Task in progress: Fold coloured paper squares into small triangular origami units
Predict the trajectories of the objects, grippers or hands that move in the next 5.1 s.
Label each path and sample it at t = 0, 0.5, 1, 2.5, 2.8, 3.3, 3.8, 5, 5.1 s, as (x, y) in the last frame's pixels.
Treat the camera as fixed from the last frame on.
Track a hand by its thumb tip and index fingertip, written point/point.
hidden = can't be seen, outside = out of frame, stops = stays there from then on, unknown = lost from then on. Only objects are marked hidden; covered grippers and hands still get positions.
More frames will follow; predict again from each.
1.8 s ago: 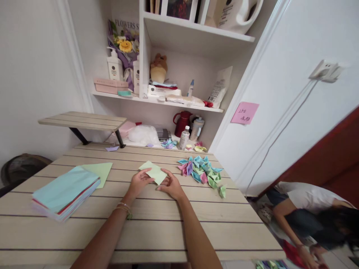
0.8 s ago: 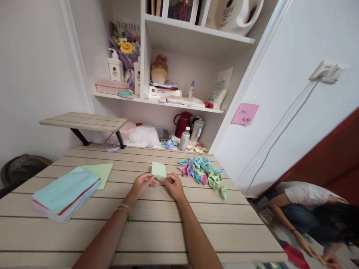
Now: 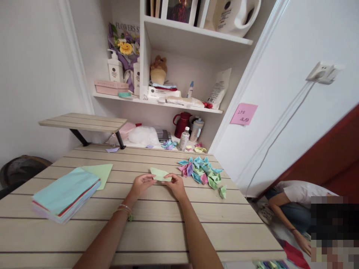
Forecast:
light green origami paper: (160, 175) (158, 173) (158, 177) (158, 184) (161, 183) (159, 182) (160, 178) (155, 176) (156, 177)
right hand: (163, 183)/(165, 179) (165, 180)/(165, 180) (163, 180)/(162, 181) (164, 183)/(163, 183) (168, 178)/(167, 176) (165, 182)/(165, 179) (164, 182)/(164, 179) (159, 183)/(157, 180) (159, 183)/(158, 180)

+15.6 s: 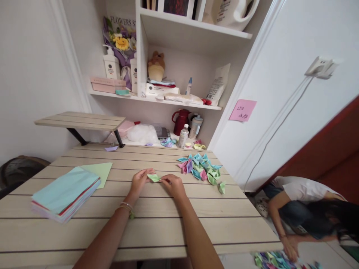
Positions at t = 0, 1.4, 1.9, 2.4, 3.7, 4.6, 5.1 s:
light green origami paper: (154, 178) (185, 167) stops
light blue origami paper: (66, 188) (56, 192) (59, 194) (154, 176) (158, 166) (154, 169) (156, 169)
left hand: (150, 171)/(152, 170) (150, 173)/(153, 175) (152, 175)/(155, 177) (150, 172)/(148, 162) (153, 172)/(144, 167) (157, 176)/(155, 169) (159, 178)/(158, 172)
right hand: (161, 181)/(161, 181) (85, 192)/(76, 188) (86, 195)/(86, 199) (166, 176)/(162, 172) (170, 173)/(168, 166) (165, 175)/(166, 174) (165, 176)/(167, 169)

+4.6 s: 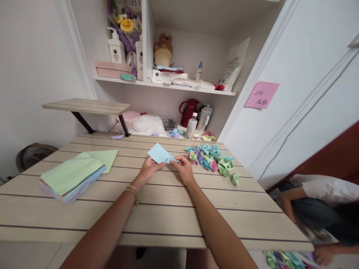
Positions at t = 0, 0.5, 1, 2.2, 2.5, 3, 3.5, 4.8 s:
light blue origami paper: (160, 155) (162, 154) (158, 153) (165, 155) (165, 158) (167, 160) (167, 161) (168, 166)

